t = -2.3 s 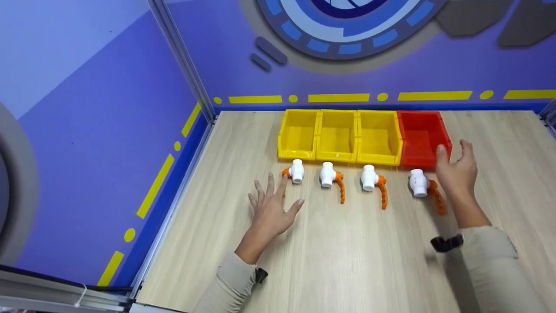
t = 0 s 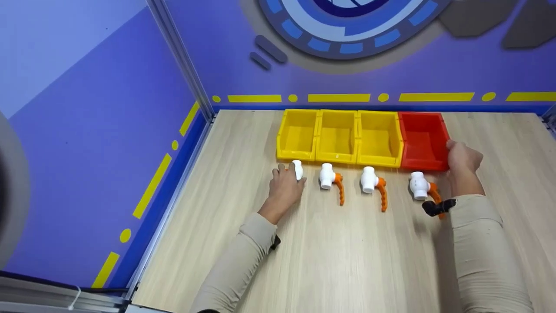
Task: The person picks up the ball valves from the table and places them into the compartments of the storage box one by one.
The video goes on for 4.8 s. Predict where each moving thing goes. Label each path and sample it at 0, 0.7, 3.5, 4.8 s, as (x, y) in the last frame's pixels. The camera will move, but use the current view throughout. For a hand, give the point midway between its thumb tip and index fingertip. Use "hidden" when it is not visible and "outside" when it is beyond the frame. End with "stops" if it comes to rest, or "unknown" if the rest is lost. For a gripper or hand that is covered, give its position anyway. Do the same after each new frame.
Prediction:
small white ball valve with orange handle: (298, 170) (296, 172) (304, 131) (305, 132)
left hand: (302, 175) (299, 177) (307, 141) (306, 136)

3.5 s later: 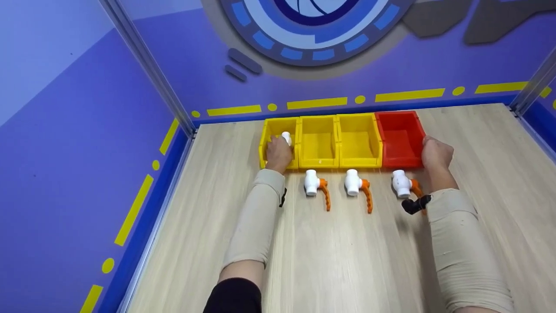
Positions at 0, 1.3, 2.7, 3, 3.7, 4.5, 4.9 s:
white ball valve with orange handle: (313, 183) (313, 183) (314, 181) (315, 181) (313, 175) (315, 147) (315, 136)
left hand: (289, 149) (287, 145) (320, 187) (321, 187) (320, 180) (322, 151) (322, 142)

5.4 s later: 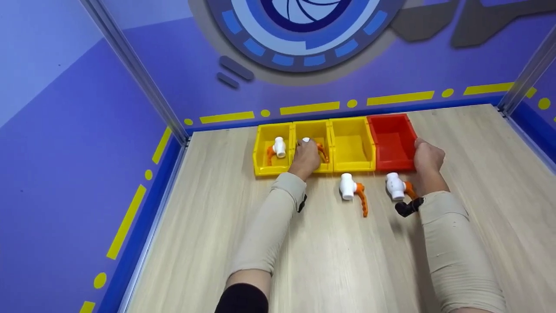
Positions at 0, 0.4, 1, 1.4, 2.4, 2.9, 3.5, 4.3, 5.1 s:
left hand: (317, 154) (318, 154) (319, 150) (318, 149) (322, 163) (319, 186) (300, 188) (262, 168) (260, 156)
right hand: (419, 145) (420, 145) (420, 145) (420, 145) (421, 145) (420, 144) (410, 140) (377, 173) (370, 181)

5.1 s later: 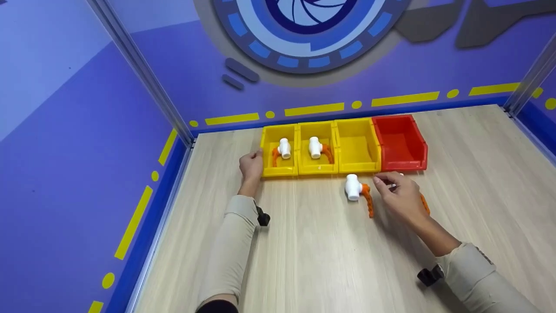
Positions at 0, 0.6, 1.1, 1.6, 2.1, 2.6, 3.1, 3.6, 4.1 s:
white ball valve with orange handle: (354, 188) (354, 187) (352, 185) (353, 186) (357, 179) (357, 166) (350, 152) (349, 149) (347, 146)
right hand: (375, 181) (354, 192) (355, 194) (354, 193) (358, 184) (359, 171) (353, 159) (352, 158) (351, 154)

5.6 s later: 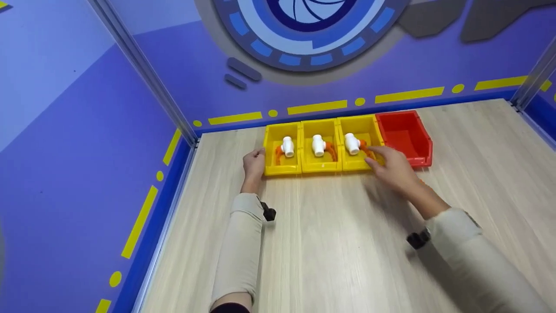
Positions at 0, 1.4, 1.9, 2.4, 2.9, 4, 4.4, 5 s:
large white ball valve with orange handle: hidden (405, 183) (405, 183) (407, 179) (406, 153) (395, 140) stops
right hand: (368, 158) (404, 189) (403, 187) (408, 181) (407, 157) (393, 145) stops

